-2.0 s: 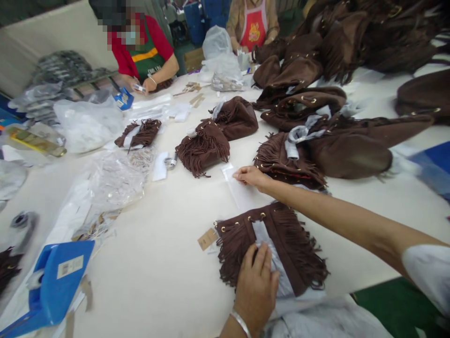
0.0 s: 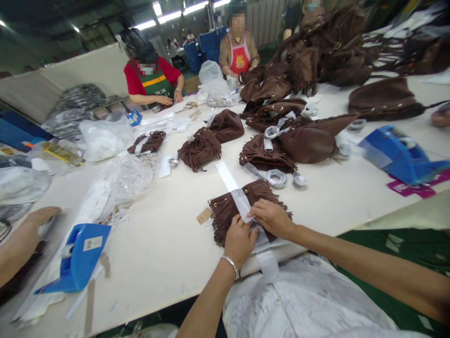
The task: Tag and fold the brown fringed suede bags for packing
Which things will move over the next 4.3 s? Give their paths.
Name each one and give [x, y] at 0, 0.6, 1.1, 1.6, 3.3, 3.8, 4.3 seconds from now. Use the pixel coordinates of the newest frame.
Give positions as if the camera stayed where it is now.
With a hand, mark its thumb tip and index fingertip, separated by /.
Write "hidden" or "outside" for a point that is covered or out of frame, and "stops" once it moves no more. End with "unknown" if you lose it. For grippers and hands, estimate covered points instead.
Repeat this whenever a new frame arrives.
left hand: [257, 230]/[257, 218] [256, 229]/[254, 220] [255, 228]/[252, 217] [253, 227]/[246, 212] unknown
right hand: [254, 216]/[251, 217] [256, 221]/[257, 222] [256, 227]/[258, 226] [257, 229]/[258, 228] unknown

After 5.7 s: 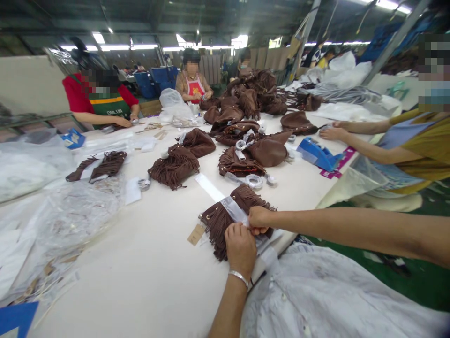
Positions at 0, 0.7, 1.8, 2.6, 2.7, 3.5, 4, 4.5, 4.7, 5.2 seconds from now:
brown fringed suede bag with tag: [236, 219] [237, 217] [247, 217] [247, 215] [248, 215] [249, 217] [247, 216] [246, 216] [246, 217] [248, 219]
white tissue paper strip: [236, 212] [237, 212] [241, 214] [243, 213] stops
left hand: [248, 233]/[248, 230] [249, 234]/[251, 228] [250, 229]/[247, 221] [233, 211]/[217, 199] [231, 211]/[218, 199] [227, 213]/[217, 200] [227, 212]/[217, 201] [242, 221]/[230, 208] [244, 221]/[234, 207] [254, 223]/[238, 211]

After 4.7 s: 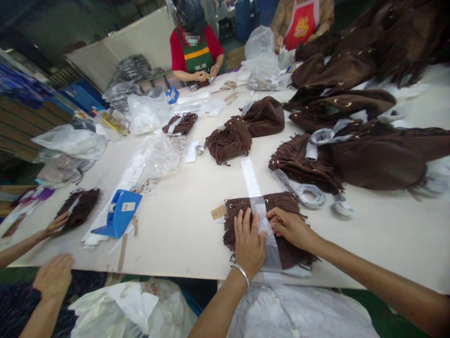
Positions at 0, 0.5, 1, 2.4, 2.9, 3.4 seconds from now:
brown fringed suede bag with tag: [266, 231] [269, 233] [267, 224] [205, 192] [189, 200] [193, 184]
white tissue paper strip: [266, 233] [266, 228] [265, 229] [187, 187] [179, 190] [178, 182]
left hand: [262, 233]/[257, 213] [272, 241]/[261, 220] [272, 283]/[271, 274] [169, 204]/[178, 199] [160, 196]/[161, 202] [159, 186]/[164, 184]
right hand: [275, 224]/[269, 220] [253, 203]/[253, 196] [254, 205]/[260, 201] [200, 174]/[201, 183] [187, 185]/[190, 190] [189, 170]/[189, 175]

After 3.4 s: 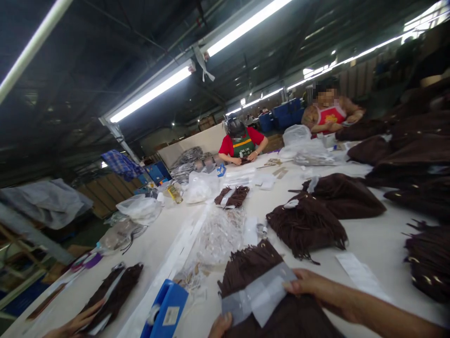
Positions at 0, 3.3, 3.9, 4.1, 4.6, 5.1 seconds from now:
brown fringed suede bag with tag: [271, 296] [230, 192] stops
white tissue paper strip: [259, 295] [226, 193] stops
left hand: [233, 298]/[233, 290] outside unknown

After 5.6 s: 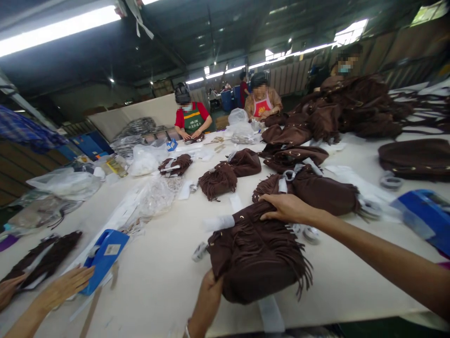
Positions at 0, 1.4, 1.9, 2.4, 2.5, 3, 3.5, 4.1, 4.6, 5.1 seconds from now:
brown fringed suede bag: [257, 252] [235, 254] [236, 248] [235, 249] [235, 250] [234, 244] [239, 245] [237, 245] [236, 243] [237, 248]
left hand: [230, 269]/[230, 258] [220, 278]/[230, 276] [228, 266]/[227, 255] [230, 265]/[229, 261] [230, 266]/[231, 264] [231, 267]/[233, 262] [235, 263]/[232, 263] [238, 267]/[228, 254] [231, 254]/[231, 256] unknown
right hand: [263, 218]/[260, 203] [247, 244]/[243, 239] [246, 230]/[248, 231] [241, 240]/[242, 235] [237, 231]/[237, 232] [231, 239]/[231, 243] [251, 249]/[249, 244] [240, 247]/[232, 235] [237, 247]/[233, 238] [236, 260]/[232, 251]

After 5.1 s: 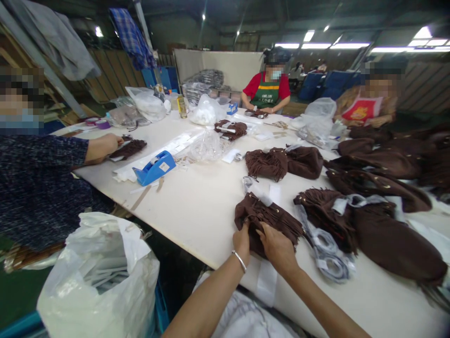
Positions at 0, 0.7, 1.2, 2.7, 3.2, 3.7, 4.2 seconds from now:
right hand: [261, 233]/[259, 225] [258, 247]/[252, 233] [267, 245]/[266, 228] [250, 228]/[241, 222] [268, 200]/[262, 200] [247, 196]/[252, 198] [272, 220]/[273, 209]

